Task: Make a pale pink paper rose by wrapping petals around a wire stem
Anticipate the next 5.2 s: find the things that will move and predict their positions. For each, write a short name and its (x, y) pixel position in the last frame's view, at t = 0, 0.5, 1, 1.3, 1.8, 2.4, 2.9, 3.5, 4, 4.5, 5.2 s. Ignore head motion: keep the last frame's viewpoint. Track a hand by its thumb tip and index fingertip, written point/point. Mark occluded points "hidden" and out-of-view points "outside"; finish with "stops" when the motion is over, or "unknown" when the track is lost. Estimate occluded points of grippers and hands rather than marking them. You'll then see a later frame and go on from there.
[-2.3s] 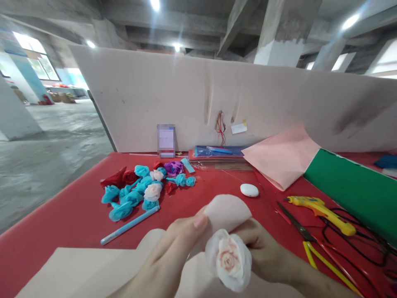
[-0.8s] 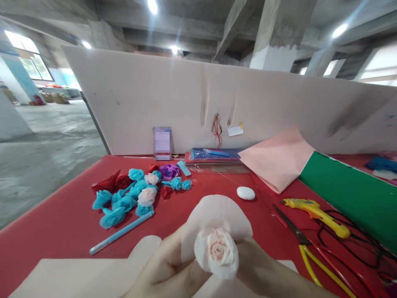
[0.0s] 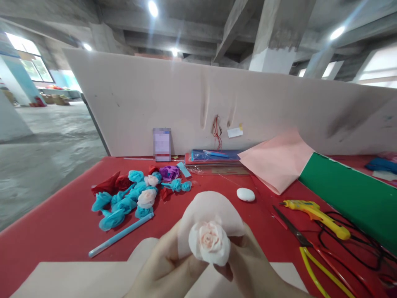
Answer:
pale pink paper rose on wire stem: (210, 242) (193, 212) (206, 229) (207, 231) (217, 252) (213, 247) (209, 245) (203, 228) (217, 217) (203, 230) (221, 213)
pale pink paper petal: (211, 210) (197, 193) (201, 205) (201, 206) (207, 220) (207, 218) (205, 215) (206, 205) (214, 198) (208, 206) (205, 225)
left hand: (216, 244)/(228, 232) (202, 214)/(206, 197) (211, 229)/(215, 219) (213, 235)/(219, 221) (224, 262)/(235, 251) (223, 258)/(231, 258) (211, 254)/(221, 238) (209, 238)/(219, 239) (208, 232)/(214, 213) (213, 239)/(220, 221) (193, 215)/(215, 224)
right hand: (204, 247)/(222, 240) (223, 232)/(224, 238) (213, 229)/(210, 237) (203, 242)/(204, 250) (209, 252)/(222, 285) (204, 246)/(215, 272) (202, 249)/(210, 236) (201, 248)/(206, 256) (208, 238)/(222, 260) (204, 244)/(207, 268) (216, 236)/(216, 255)

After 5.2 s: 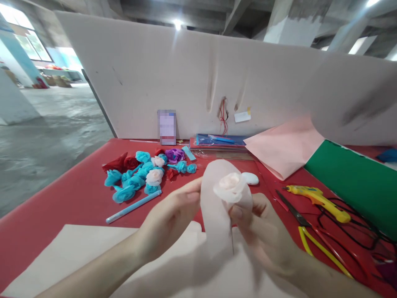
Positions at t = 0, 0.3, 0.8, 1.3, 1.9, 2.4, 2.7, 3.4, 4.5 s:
pale pink paper rose on wire stem: (231, 187) (220, 189) (215, 189) (209, 195) (202, 187) (201, 196) (199, 198) (200, 208) (196, 217)
pale pink paper petal: (215, 197) (212, 204) (221, 180) (219, 185) (214, 187) (215, 192) (214, 196) (215, 206) (213, 220)
left hand: (203, 188)/(225, 197) (211, 207)/(220, 215) (219, 210)/(224, 229) (219, 216)/(221, 229) (212, 200)/(212, 211) (214, 213)/(218, 226) (210, 218)/(210, 218) (216, 217)/(216, 193) (201, 221)/(209, 229)
right hand: (226, 207)/(225, 224) (218, 212)/(215, 226) (215, 207)/(220, 231) (211, 210)/(213, 229) (209, 230)/(202, 227) (213, 215)/(212, 238) (212, 220)/(216, 239) (224, 222)/(223, 240) (226, 225)/(240, 239)

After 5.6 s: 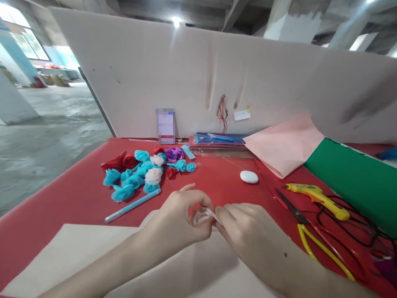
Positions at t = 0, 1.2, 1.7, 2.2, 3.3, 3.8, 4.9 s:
pale pink paper rose on wire stem: (201, 216) (222, 190) (222, 204) (218, 198) (205, 249) (202, 274) (207, 287)
left hand: (201, 218)/(209, 218) (217, 203)/(221, 220) (219, 223)/(217, 245) (214, 212)/(220, 217) (205, 218)/(211, 228) (206, 247)/(203, 254) (208, 266)/(220, 276)
right hand: (232, 226)/(221, 236) (220, 205)/(218, 234) (219, 221)/(211, 253) (218, 215)/(215, 234) (217, 232)/(213, 245) (221, 252)/(216, 269) (222, 278)/(240, 292)

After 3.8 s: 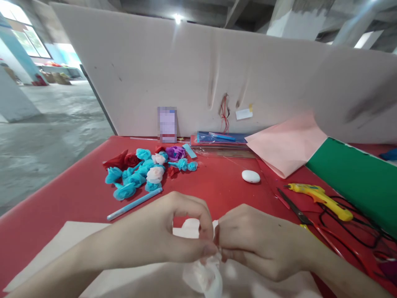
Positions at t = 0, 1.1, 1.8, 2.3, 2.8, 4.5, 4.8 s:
pale pink paper rose on wire stem: (206, 273) (210, 287) (210, 279) (225, 222) (215, 203) (224, 210) (224, 216)
left hand: (209, 246)/(207, 253) (212, 266)/(224, 276) (216, 251)/(217, 259) (197, 207)/(211, 208) (210, 212)/(199, 221) (182, 219)/(208, 230) (186, 230)/(206, 245)
right hand: (225, 252)/(219, 269) (225, 277)/(244, 292) (231, 262)/(247, 273) (236, 230)/(250, 246) (225, 218)/(239, 246) (234, 221)/(243, 247) (226, 225)/(246, 249)

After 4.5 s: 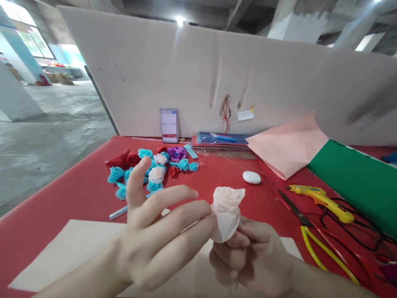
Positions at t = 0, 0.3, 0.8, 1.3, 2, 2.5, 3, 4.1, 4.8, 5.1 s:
pale pink paper rose on wire stem: (226, 210) (227, 216) (242, 213) (238, 214) (247, 211) (245, 240) (243, 280) (224, 267) (220, 263) (220, 260)
left hand: (185, 218)/(211, 229) (189, 229)/(209, 244) (216, 210)/(221, 228) (219, 209)/(233, 233) (214, 196)/(217, 210) (229, 217)/(224, 230) (234, 255)/(233, 269) (201, 242)/(205, 248) (205, 251)/(206, 244) (205, 249)/(212, 263)
right hand: (236, 221)/(245, 246) (229, 225)/(247, 249) (244, 214)/(249, 238) (243, 211)/(238, 238) (248, 205)/(245, 226) (231, 235)/(247, 244) (259, 282)/(253, 285) (237, 248)/(247, 265) (238, 249)/(241, 261) (236, 249)/(238, 258)

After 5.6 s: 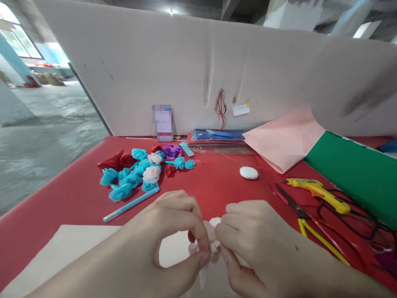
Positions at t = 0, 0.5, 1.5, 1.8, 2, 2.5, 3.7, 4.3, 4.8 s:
pale pink paper rose on wire stem: (211, 251) (211, 256) (225, 285) (226, 289) (225, 287) (222, 284) (237, 221) (226, 207) (226, 197)
left hand: (182, 250)/(201, 254) (206, 248)/(199, 261) (207, 270)/(222, 294) (205, 272)/outside (206, 281)/(228, 289) (201, 273)/(217, 288) (212, 216)/(221, 219) (206, 200)/(210, 206) (213, 204)/(218, 207)
right hand: (226, 251)/(232, 258) (225, 254)/(232, 265) (233, 261)/(240, 277) (228, 262)/(238, 277) (227, 263)/(224, 275) (230, 261)/(237, 277) unknown

